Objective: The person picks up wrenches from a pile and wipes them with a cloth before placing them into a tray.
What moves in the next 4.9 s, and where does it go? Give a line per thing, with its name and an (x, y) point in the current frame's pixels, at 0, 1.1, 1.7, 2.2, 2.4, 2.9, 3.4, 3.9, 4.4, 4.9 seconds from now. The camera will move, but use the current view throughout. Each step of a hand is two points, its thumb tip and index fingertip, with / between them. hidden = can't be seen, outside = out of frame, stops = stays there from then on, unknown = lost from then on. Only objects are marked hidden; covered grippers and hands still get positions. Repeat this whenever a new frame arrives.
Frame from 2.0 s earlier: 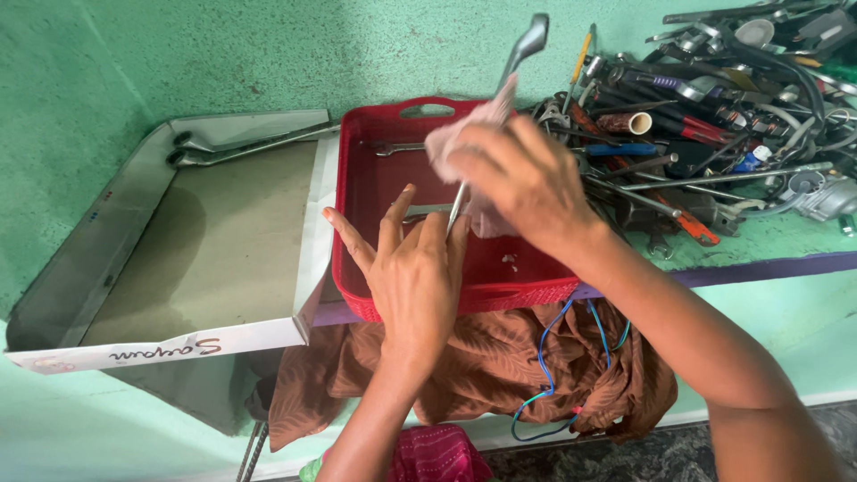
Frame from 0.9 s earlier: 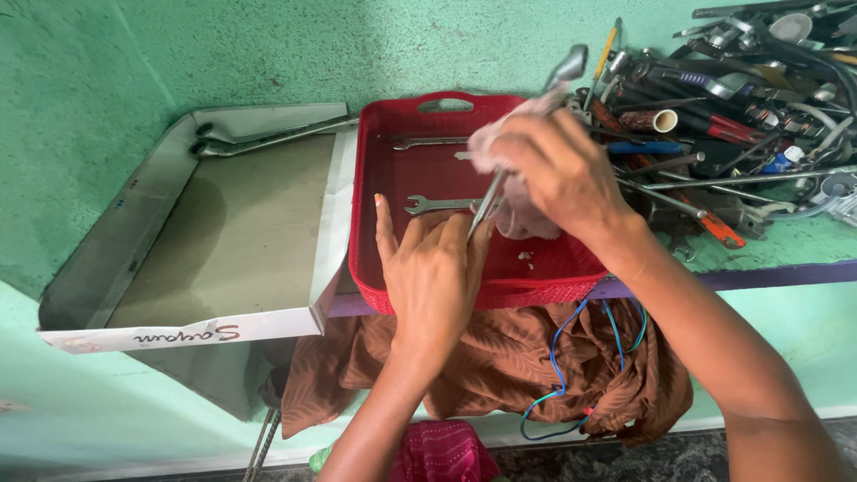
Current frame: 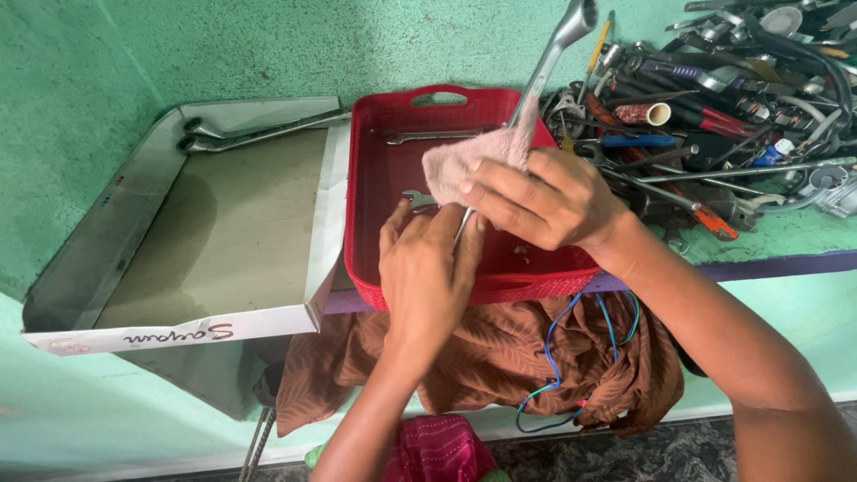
long offset ring wrench: (512, 127) (533, 156) (428, 113) (230, 114) (257, 137) (249, 155) (263, 146) stops
pink cloth: (475, 161) (532, 133) (530, 152) (511, 168) (509, 174) (502, 175) (492, 175) (490, 183) (504, 181) (582, 131)
left hand: (478, 217)/(463, 225) (476, 224)/(465, 201) (371, 157)/(374, 112) (199, 125)/(208, 107) (230, 142)/(241, 132) (235, 161)/(241, 150) (240, 156)/(244, 152) (251, 154)/(251, 151) (320, 146)/(306, 127) (564, 158)/(557, 69)
right hand: (489, 194)/(470, 182) (534, 136)/(527, 128) (545, 124)/(547, 124) (525, 132)/(521, 128) (528, 138)/(521, 129) (524, 148)/(508, 135) (505, 148)/(497, 138) (503, 157)/(494, 147) (519, 160)/(497, 149) (600, 106)/(635, 79)

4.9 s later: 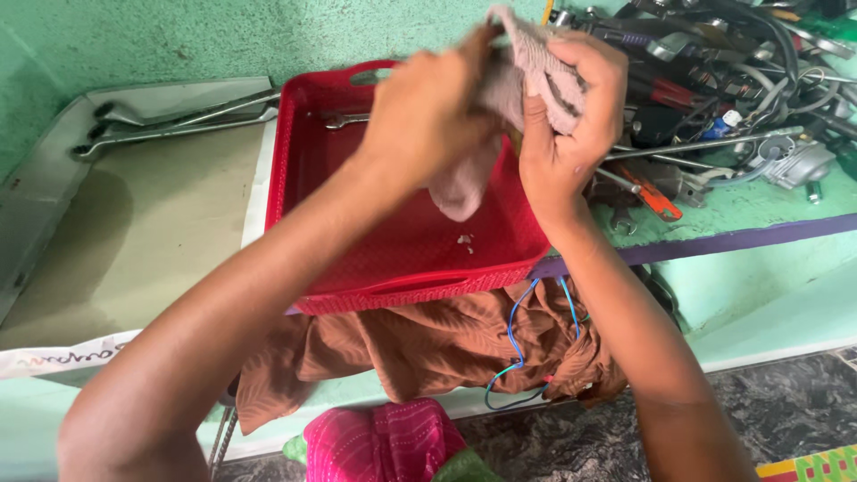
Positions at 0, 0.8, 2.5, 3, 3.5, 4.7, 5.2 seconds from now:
pink cloth: (502, 107) (723, 83) (702, 8) (703, 33) (704, 52) outside (702, 60)
left hand: (495, 135)/(481, 35) (645, 70)/(646, 42) (627, 238)/(640, 227) (620, 240)/(635, 225) (617, 241)/(631, 225) (612, 242)/(626, 221) (610, 240)/(623, 222)
right hand: (520, 78)/(551, 46) (704, 99)/(780, 30) (721, 16)/(700, 17) unknown

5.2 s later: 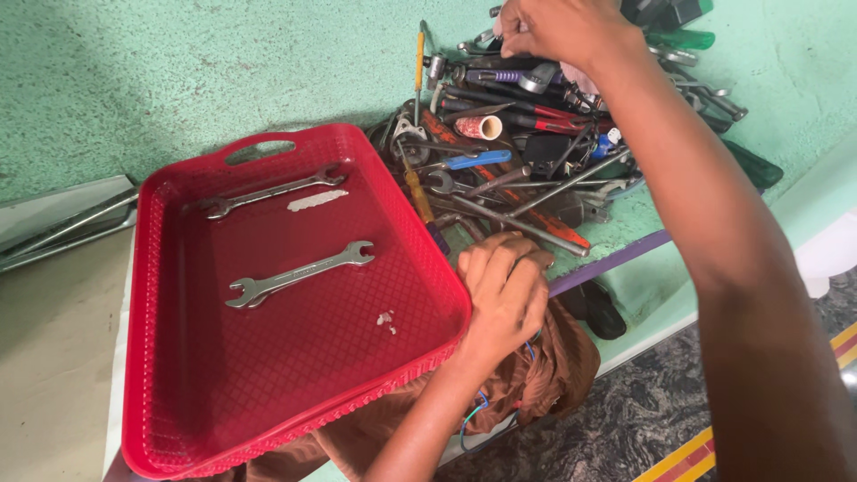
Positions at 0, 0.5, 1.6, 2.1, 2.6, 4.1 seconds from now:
pink cloth: (576, 74) (619, 31) (544, 35) (564, 130) (609, 133) (619, 170)
left hand: (540, 274)/(547, 257) (540, 266)/(550, 252) (540, 272)/(551, 257) (566, 365)/(583, 340) (458, 152)/(458, 141) (432, 199)/(428, 190)
right hand: (513, 55)/(516, 36) (535, 108)/(545, 72) (539, 82)/(550, 74) (558, 185)/(545, 175) (585, 190)/(590, 174) (594, 203)/(594, 187)

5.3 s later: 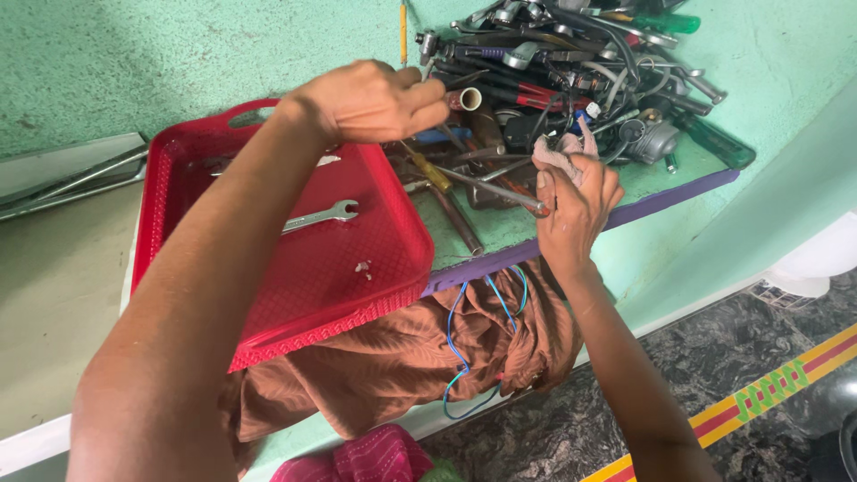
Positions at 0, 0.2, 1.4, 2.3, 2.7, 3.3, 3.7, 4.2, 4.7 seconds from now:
pink cloth: (562, 154) (564, 155) (342, 213) (327, 196) (327, 147) (362, 178) (365, 182) (377, 191) (402, 187)
shiny open-end wrench: (449, 131) (426, 109) (266, 180) (195, 109) (167, 112) (297, 131) (174, 80) (262, 154) (270, 136)
left hand: (408, 108)/(424, 99) (377, 75)/(387, 59) (264, 156)/(257, 151) (142, 110)/(143, 81) (190, 118)/(223, 140) (295, 177)/(292, 173) (153, 89)/(158, 104) (271, 172)/(237, 164) (282, 148)/(258, 140)
right hand: (540, 174)/(540, 156) (541, 173)/(541, 157) (286, 219)/(291, 183) (286, 189)/(310, 172) (315, 127)/(334, 97) (361, 98)/(362, 102) (357, 126)/(368, 132) (382, 147)/(394, 152) (432, 133)/(426, 137)

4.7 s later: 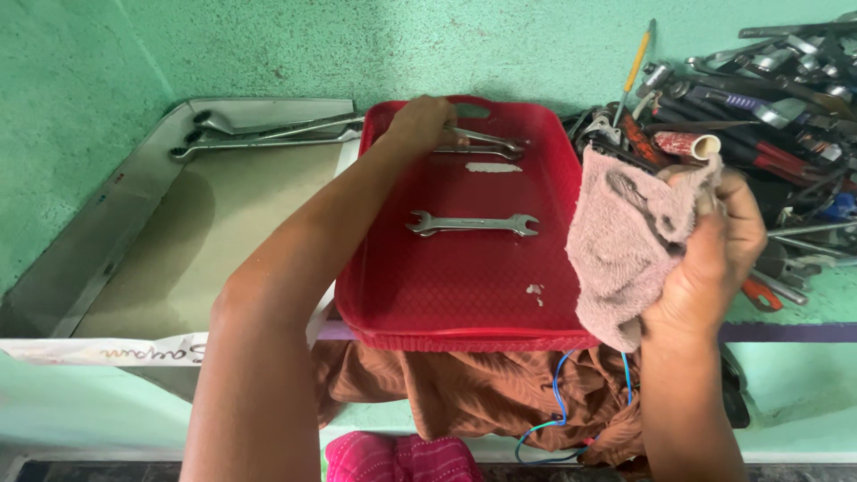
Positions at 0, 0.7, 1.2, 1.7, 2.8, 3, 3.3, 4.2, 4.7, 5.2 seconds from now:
pink cloth: (629, 241) (627, 241) (629, 236) (629, 236) outside outside outside (818, 427) (744, 362) (757, 342)
shiny open-end wrench: (462, 134) (457, 146) (460, 145) (460, 147) (470, 158) stops
left hand: (466, 148)/(445, 134) (440, 147)/(440, 142) (450, 150)/(443, 140) (449, 153)/(441, 138) (500, 145)/(496, 139) (561, 152)/(557, 147) (637, 153)/(631, 156) (596, 223)/(599, 194) (589, 226)/(593, 200) (600, 215)/(609, 199)
right hand: (705, 197)/(682, 196) (698, 203)/(674, 202) (699, 204)/(678, 210) (699, 200)/(678, 199) outside outside outside outside (717, 338)/(759, 324) (731, 315)/(792, 307)

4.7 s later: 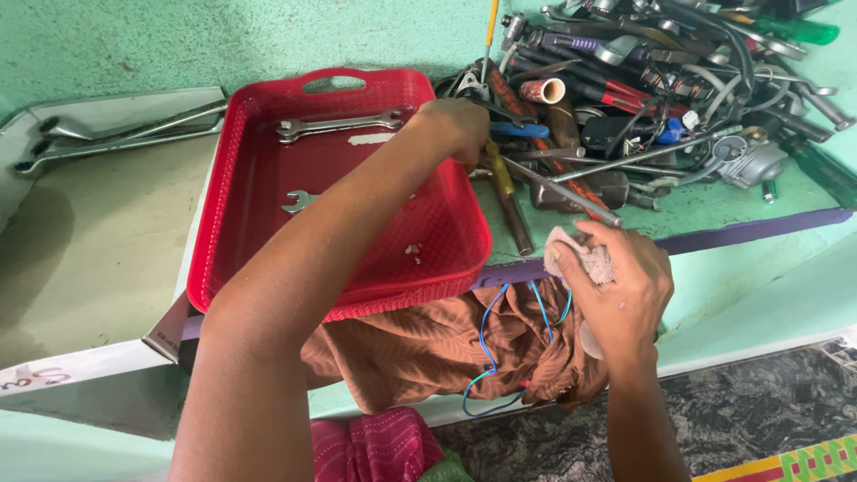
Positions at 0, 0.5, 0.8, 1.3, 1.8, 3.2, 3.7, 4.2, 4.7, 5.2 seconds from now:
pink cloth: (578, 261) (592, 244) (592, 234) (583, 236) (631, 267) (394, 98) (464, 80) (445, 82) (492, 68) (649, 223)
dark open-end wrench: hidden (508, 150) (515, 150) (469, 131) (423, 125) (365, 141) (356, 149) (363, 147) (346, 88) (349, 106)
left hand: (467, 173)/(470, 149) (475, 162)/(483, 146) (473, 151)/(472, 144) (423, 99)/(414, 92) (376, 118)/(359, 121) (343, 157)/(337, 139) (356, 180)/(344, 164) (361, 183)/(334, 178) (316, 110)/(311, 98) (331, 115)/(329, 102)
right hand: (558, 246)/(584, 227) (572, 226)/(611, 208) (585, 215)/(609, 205) (580, 213)/(596, 202) (610, 235)/(630, 207) (375, 165)/(384, 147) (374, 129)/(354, 110) (370, 130)/(360, 115) (499, 79)/(501, 59) (664, 215)/(670, 200)

